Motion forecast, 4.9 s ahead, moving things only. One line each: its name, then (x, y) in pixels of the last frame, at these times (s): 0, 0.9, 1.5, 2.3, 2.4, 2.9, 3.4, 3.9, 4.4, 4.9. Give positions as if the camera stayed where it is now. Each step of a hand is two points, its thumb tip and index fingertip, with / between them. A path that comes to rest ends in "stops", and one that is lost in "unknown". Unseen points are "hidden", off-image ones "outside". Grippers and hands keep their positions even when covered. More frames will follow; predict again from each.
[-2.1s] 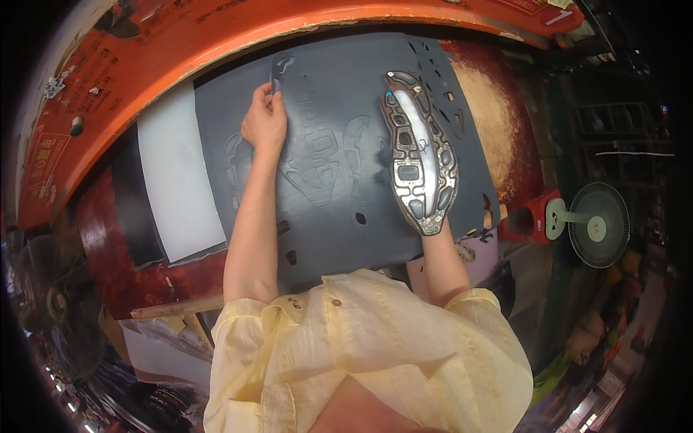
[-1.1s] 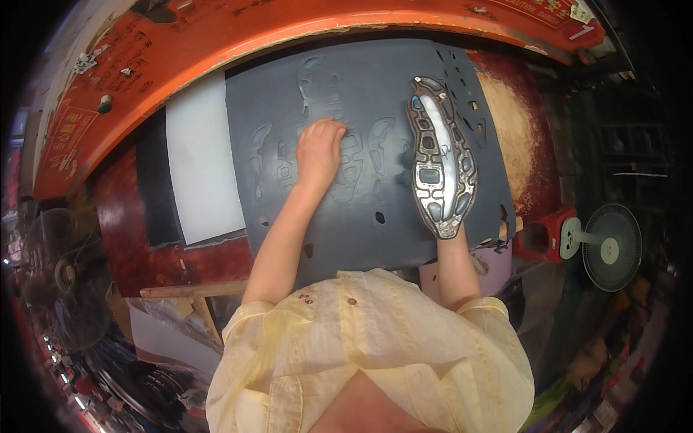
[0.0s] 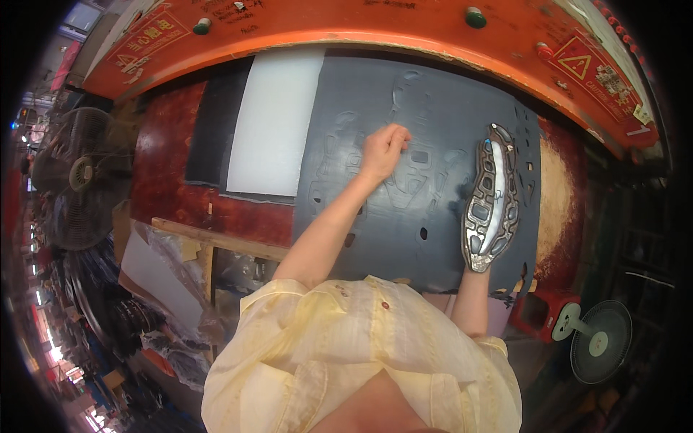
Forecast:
left hand: (402, 129)/(405, 137) (380, 122)/(383, 112) (384, 123)/(387, 113) (380, 126)/(386, 111) (389, 135)/(396, 118) (397, 151)/(398, 136) (298, 202)/(295, 190) (299, 225)/(295, 221) stops

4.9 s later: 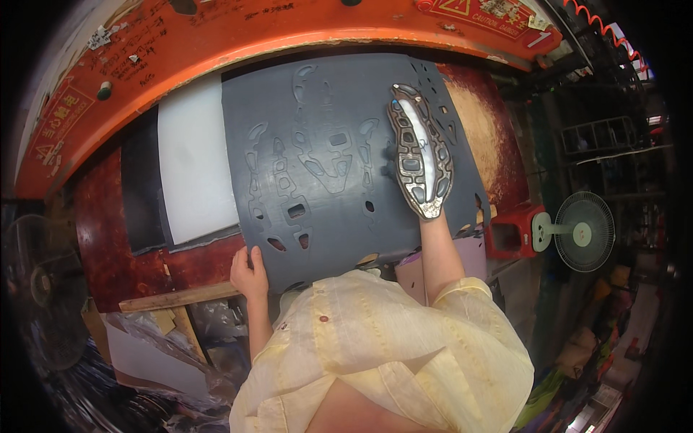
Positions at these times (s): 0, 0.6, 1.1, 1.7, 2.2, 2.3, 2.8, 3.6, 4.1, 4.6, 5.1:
sole-shaped metal cutting die: (421, 152) (420, 152) (423, 148) (423, 147) (424, 147) (425, 148) (424, 152) (411, 114) (346, 101) (341, 96) (350, 106)
gray rubber sheet with cutouts: (348, 166) (348, 166) (340, 165) (342, 164) (343, 163) (343, 161) (342, 163) (308, 176) (304, 171) (311, 167) (313, 174)
red wooden sliding table: (193, 270) (193, 270) (193, 270) (193, 270) (193, 270) (193, 270) (193, 270) (193, 270) (193, 270) (193, 270) (155, 269)
left hand: (254, 248)/(251, 248) (254, 248)/(251, 248) (255, 248)/(253, 248) (260, 247)/(256, 256) (263, 222)/(263, 216) (265, 226)/(264, 219) (273, 238)/(270, 234) (193, 246)/(199, 243) (204, 247)/(206, 246) (222, 260)/(210, 254) (221, 257)/(209, 251)
right hand: (410, 155)/(410, 133) (415, 153)/(412, 132) (420, 150)/(415, 130) (422, 152)/(414, 130) (424, 147)/(413, 126) (425, 146)/(414, 125) (425, 146)/(409, 126) (412, 114)/(396, 90) (318, 125)/(329, 86) (310, 123)/(330, 88) (373, 164)/(383, 147)

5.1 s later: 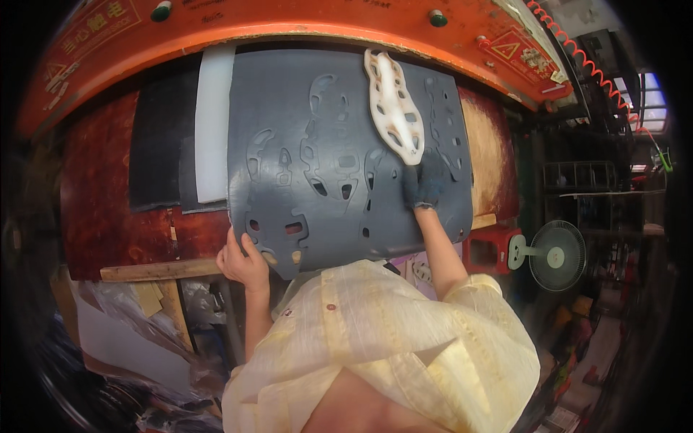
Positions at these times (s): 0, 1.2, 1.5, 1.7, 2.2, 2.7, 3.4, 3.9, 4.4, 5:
sole-shaped metal cutting die: (394, 106) (394, 106) (394, 106) (394, 106) (394, 106) (391, 150) (436, 203) (458, 219) (452, 221) (452, 222)
gray rubber sheet with cutouts: (346, 165) (350, 170) (350, 170) (350, 170) (350, 170) (350, 170) (345, 252) (351, 254) stops
red wooden sliding table: (179, 240) (173, 251) (169, 249) (170, 249) (186, 289) (215, 346) (222, 358) stops
left hand: (244, 235)/(231, 226) (265, 231)/(225, 224) (265, 229)/(224, 221) (265, 229)/(223, 217) (268, 270)/(240, 262) (279, 316)/(266, 314) (274, 347)/(268, 347) (324, 295)/(321, 290) (370, 209)/(368, 201) (366, 215)/(360, 213)
right hand: (408, 167)/(421, 154) (375, 263)/(375, 257) (381, 285)/(383, 281) (375, 281)/(375, 275) (406, 248)/(412, 237) (384, 221)/(414, 187) (474, 253)/(446, 224) (497, 255)/(473, 233) stops

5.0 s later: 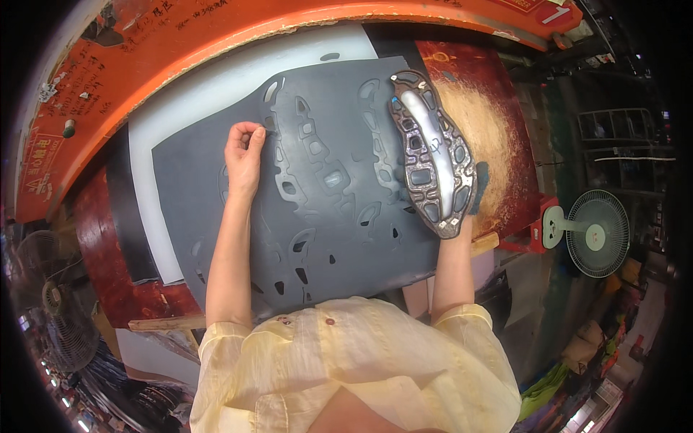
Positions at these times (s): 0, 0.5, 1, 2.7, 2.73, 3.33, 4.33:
sole-shaped metal cutting die: (431, 152) (432, 153) (433, 155) (433, 153) (432, 153) (431, 155) (490, 162)
left hand: (262, 127)/(258, 128) (348, 120)/(344, 118) (434, 114)/(424, 124) (209, 295)/(206, 289) stops
right hand: (481, 168)/(438, 141) (479, 164)/(437, 139) (483, 165)/(441, 141) (479, 169)/(436, 141) (478, 169)/(435, 142) (478, 169)/(433, 141) (383, 152)/(407, 122)

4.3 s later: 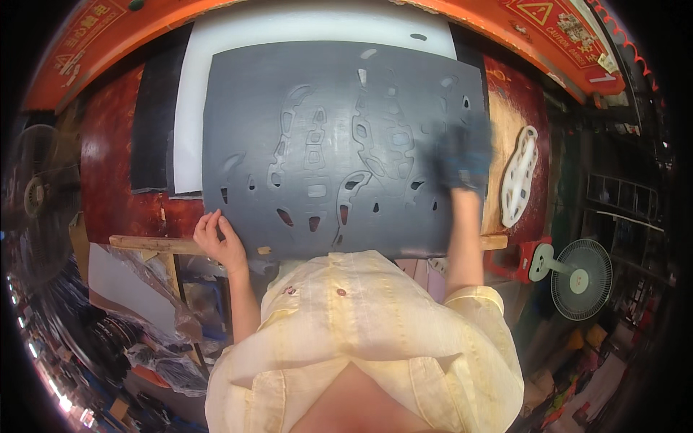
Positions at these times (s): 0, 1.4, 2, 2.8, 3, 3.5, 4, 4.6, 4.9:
gray rubber sheet with cutouts: (341, 149) (370, 197) (439, 312) (423, 309) stops
left hand: (222, 219)/(218, 212) (215, 204)/(215, 197) (229, 216)/(226, 208) (227, 219)/(219, 208) (229, 223)/(222, 211) (232, 238)/(229, 226) (224, 230)/(218, 222) (208, 222)/(205, 216) (207, 222)/(204, 217)
right hand: (443, 131)/(470, 115) (495, 278)/(499, 274) (502, 405)/(506, 406) (482, 244)/(485, 234) (437, 156)/(448, 138) (414, 51)/(421, 47) (479, 132)/(479, 127) (488, 103)/(498, 105) (490, 1)/(488, 11)

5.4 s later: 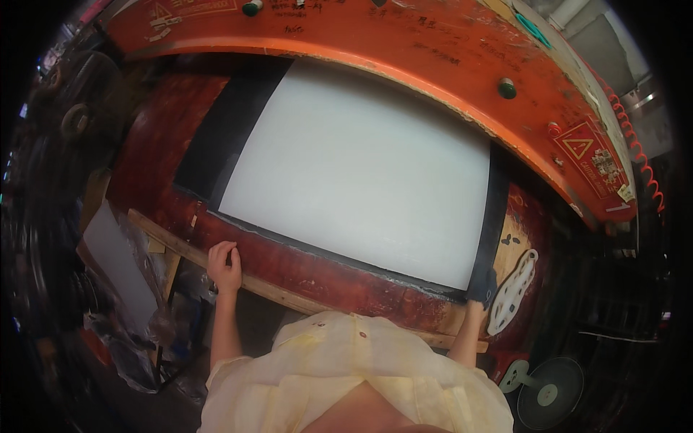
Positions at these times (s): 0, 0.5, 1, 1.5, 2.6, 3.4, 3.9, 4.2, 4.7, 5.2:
white plastic cutting board: (368, 173) (368, 173) (362, 176) (361, 174) (352, 173) (356, 184) (347, 181) (334, 170) (333, 165) (315, 158)
left hand: (234, 249)/(233, 244) (230, 231)/(221, 221) (250, 195)/(239, 191) (242, 169)/(241, 191) (231, 174)/(228, 180) (228, 183)/(223, 179) (212, 142)/(206, 150) (214, 146)/(206, 153) (212, 129)/(212, 147) (181, 115)/(184, 133)
right hand: (483, 263)/(482, 266) (468, 266)/(477, 264) (477, 258)/(487, 267) (488, 256)/(489, 269) (466, 273)/(470, 277) (463, 288)/(460, 295) (420, 295)/(417, 299) (411, 288)/(417, 293) (437, 279)/(427, 271) (413, 257)/(407, 249)

